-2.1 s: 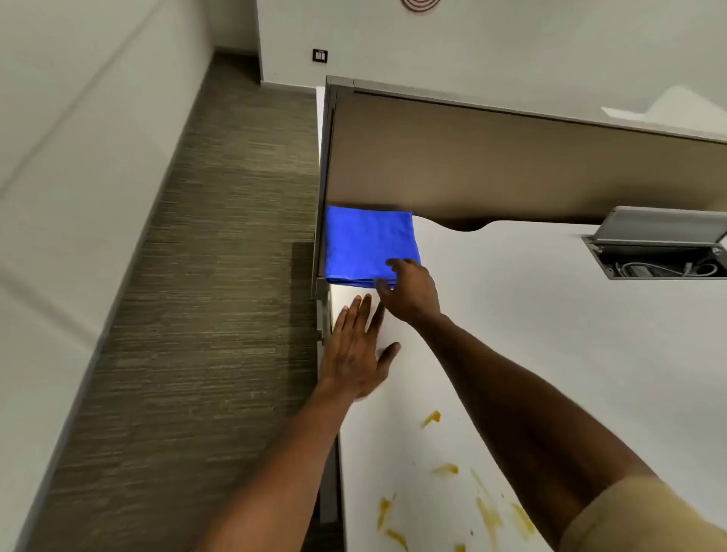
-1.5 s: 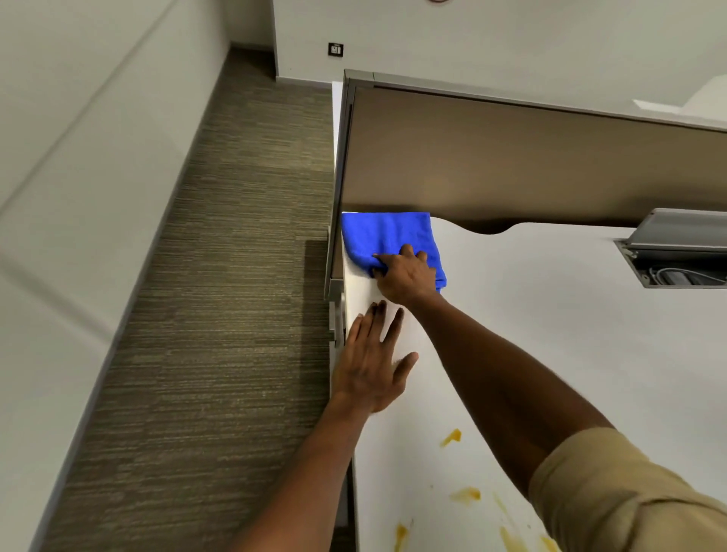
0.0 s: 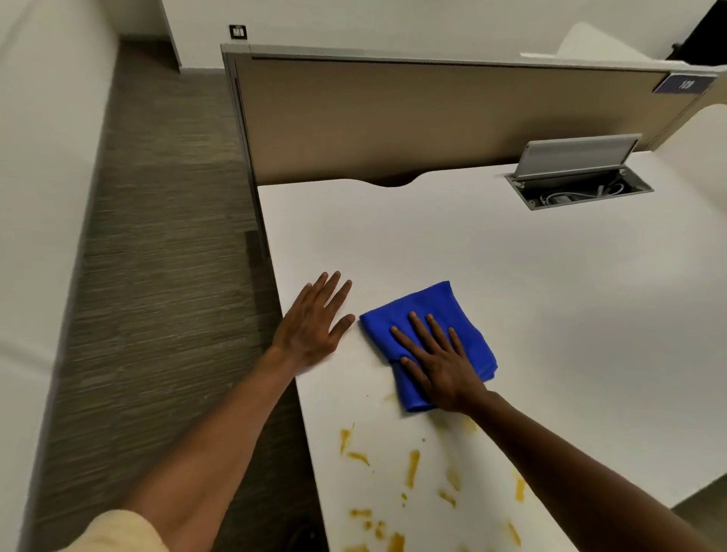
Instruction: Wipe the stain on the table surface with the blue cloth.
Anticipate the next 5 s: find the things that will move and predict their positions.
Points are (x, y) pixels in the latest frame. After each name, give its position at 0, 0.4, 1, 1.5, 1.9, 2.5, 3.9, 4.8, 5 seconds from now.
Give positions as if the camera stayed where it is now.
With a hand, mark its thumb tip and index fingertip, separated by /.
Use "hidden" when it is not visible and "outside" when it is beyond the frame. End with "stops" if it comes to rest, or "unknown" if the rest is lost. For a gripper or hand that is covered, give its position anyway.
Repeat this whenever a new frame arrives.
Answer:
blue cloth: (429, 344) (407, 352) (403, 361) (480, 380) (527, 414) (533, 439) (376, 467) (491, 439) (422, 438)
left hand: (350, 315)/(344, 282) (349, 315)/(345, 285) (351, 318)/(345, 285) (370, 340)/(368, 301) (372, 343)/(369, 304) (373, 359)/(372, 315) (357, 348)/(351, 309) (367, 359)/(365, 317) (370, 364)/(367, 320)
right hand: (404, 353)/(401, 320) (370, 367)/(373, 333) (368, 374)/(374, 338) (440, 374)/(450, 343) (488, 405)/(500, 374) (490, 427)/(504, 392) (346, 492)/(337, 454) (441, 421)/(458, 387) (370, 434)/(389, 391)

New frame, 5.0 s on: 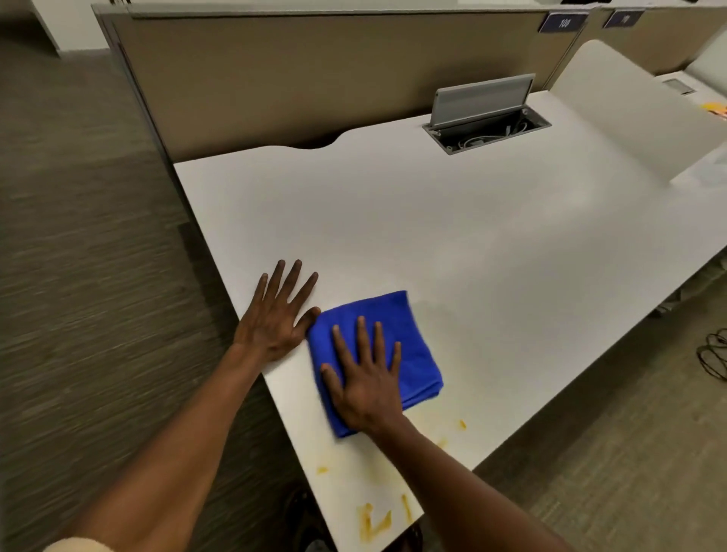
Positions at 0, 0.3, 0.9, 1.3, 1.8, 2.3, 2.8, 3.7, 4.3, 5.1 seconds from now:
blue cloth: (374, 361) (433, 377) (450, 405) (460, 361) (475, 383) (476, 381) (476, 407) (420, 424) (411, 411) (390, 365)
left hand: (316, 307)/(309, 271) (328, 325)/(319, 286) (327, 326)/(317, 286) (329, 330)/(319, 289) (331, 331)/(321, 290) (329, 341)/(315, 300) (330, 344)/(315, 304) (328, 346)/(314, 306) (326, 341)/(309, 304) (329, 349)/(314, 312)
right hand: (327, 367)/(339, 329) (398, 389)/(405, 346) (414, 419)/(420, 376) (423, 352)/(436, 323) (432, 376)/(446, 345) (435, 373)/(450, 340) (437, 421)/(436, 374) (374, 437)/(386, 390) (363, 414)/(365, 366) (339, 363)/(347, 322)

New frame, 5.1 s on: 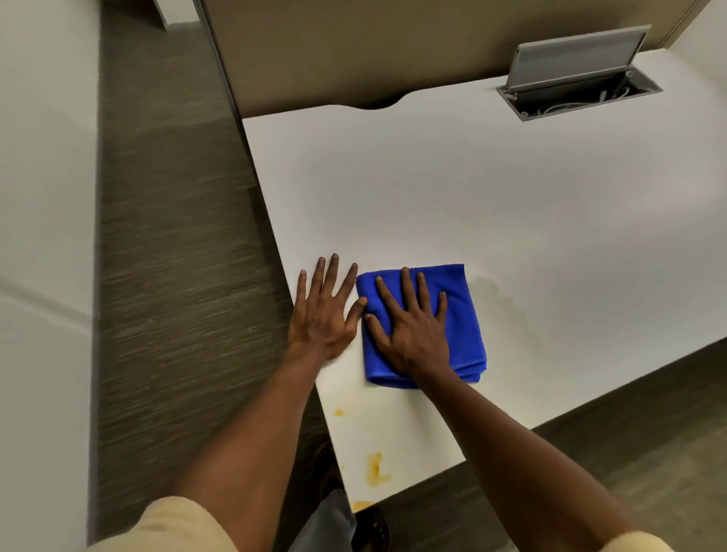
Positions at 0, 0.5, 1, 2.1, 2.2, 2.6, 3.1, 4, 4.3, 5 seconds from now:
blue cloth: (420, 326) (460, 398) (419, 284) (425, 289) (419, 312) (535, 330) (435, 311) (516, 355) (495, 294) (549, 317)
left hand: (361, 300)/(351, 264) (365, 295)/(352, 258) (360, 292)/(349, 255) (363, 284)/(343, 248) (363, 285)/(344, 249) (370, 288)/(349, 251) stops
right hand: (370, 315)/(383, 278) (408, 390)/(419, 347) (375, 274)/(383, 241) (387, 276)/(397, 247) (383, 303)/(385, 271) (504, 305)/(517, 279) (406, 311)/(402, 281) (475, 347)/(474, 312) (446, 272)/(465, 246) (509, 292)/(525, 266)

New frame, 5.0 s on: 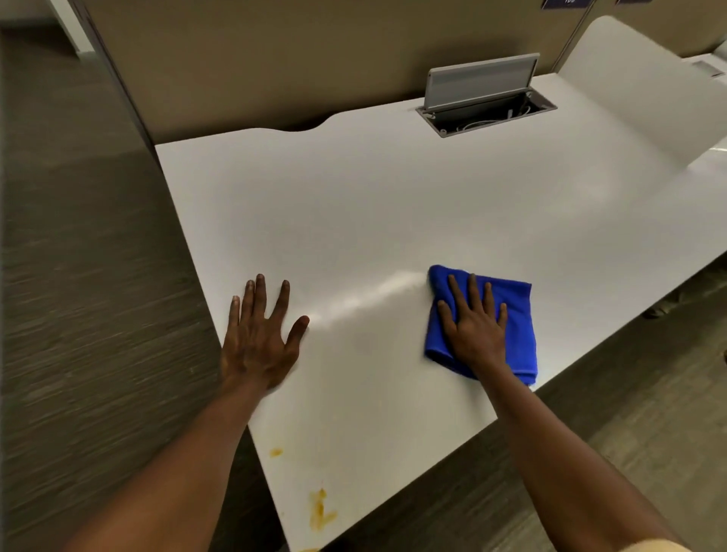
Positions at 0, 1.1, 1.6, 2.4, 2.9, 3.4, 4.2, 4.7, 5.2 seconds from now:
blue cloth: (482, 326) (435, 398) (430, 336) (371, 314) (432, 317) (496, 360) (436, 367) (405, 350) (399, 303)
right hand: (442, 305)/(455, 277) (397, 400)/(386, 359) (390, 311)/(415, 287) (327, 304)/(342, 271) (390, 283)/(418, 267) (459, 335)/(476, 309) (395, 354)/(405, 317) (374, 352)/(370, 319) (358, 293)/(365, 264)

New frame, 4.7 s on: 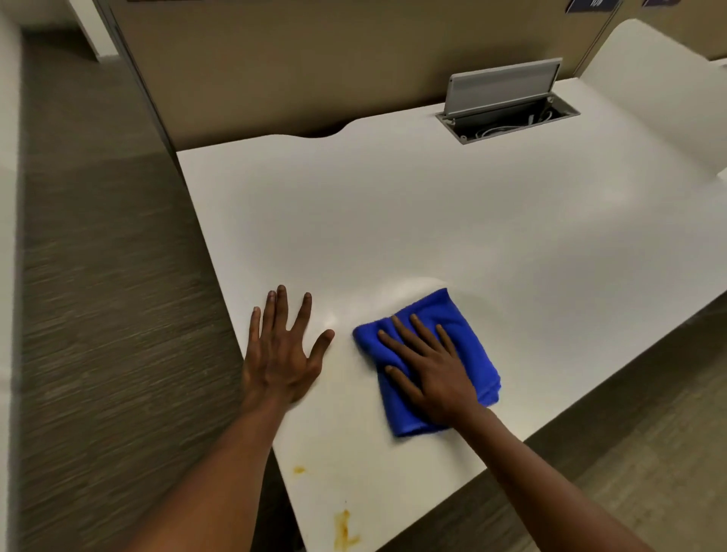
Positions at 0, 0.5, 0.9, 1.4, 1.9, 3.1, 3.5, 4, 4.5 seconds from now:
blue cloth: (428, 362) (421, 312) (496, 356) (384, 337) (409, 359) (381, 324) (441, 399) (455, 324) (506, 334)
right hand: (397, 364)/(391, 330) (379, 302)/(385, 272) (457, 349)/(452, 317) (349, 340)/(344, 307) (364, 362)/(368, 322) (334, 320)/(343, 284) (393, 394)/(401, 350) (410, 308)/(431, 281) (462, 326)/(471, 293)

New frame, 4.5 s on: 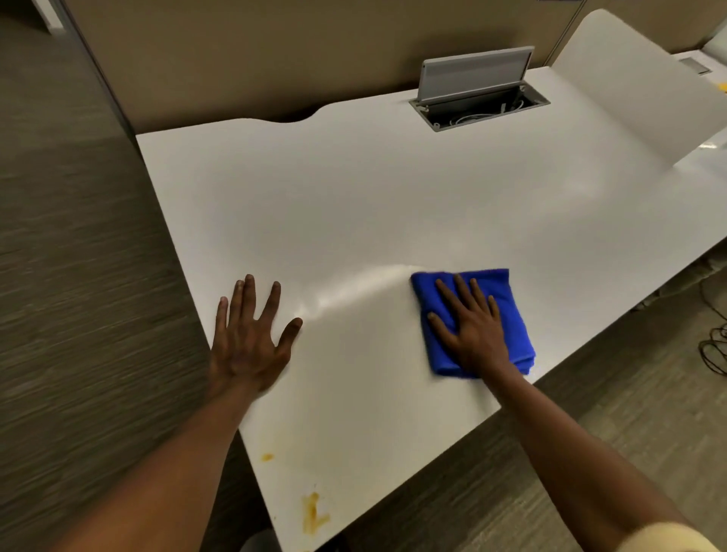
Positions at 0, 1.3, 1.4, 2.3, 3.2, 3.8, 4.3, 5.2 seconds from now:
blue cloth: (473, 323) (501, 354) (512, 344) (466, 364) (447, 319) (429, 325) (384, 309) (356, 320)
right hand: (431, 316)/(441, 284) (462, 344)/(476, 309) (470, 326)/(493, 300) (422, 356)/(445, 323) (412, 318)/(416, 282) (395, 341)/(394, 296) (356, 315)/(349, 280) (316, 324)/(314, 292)

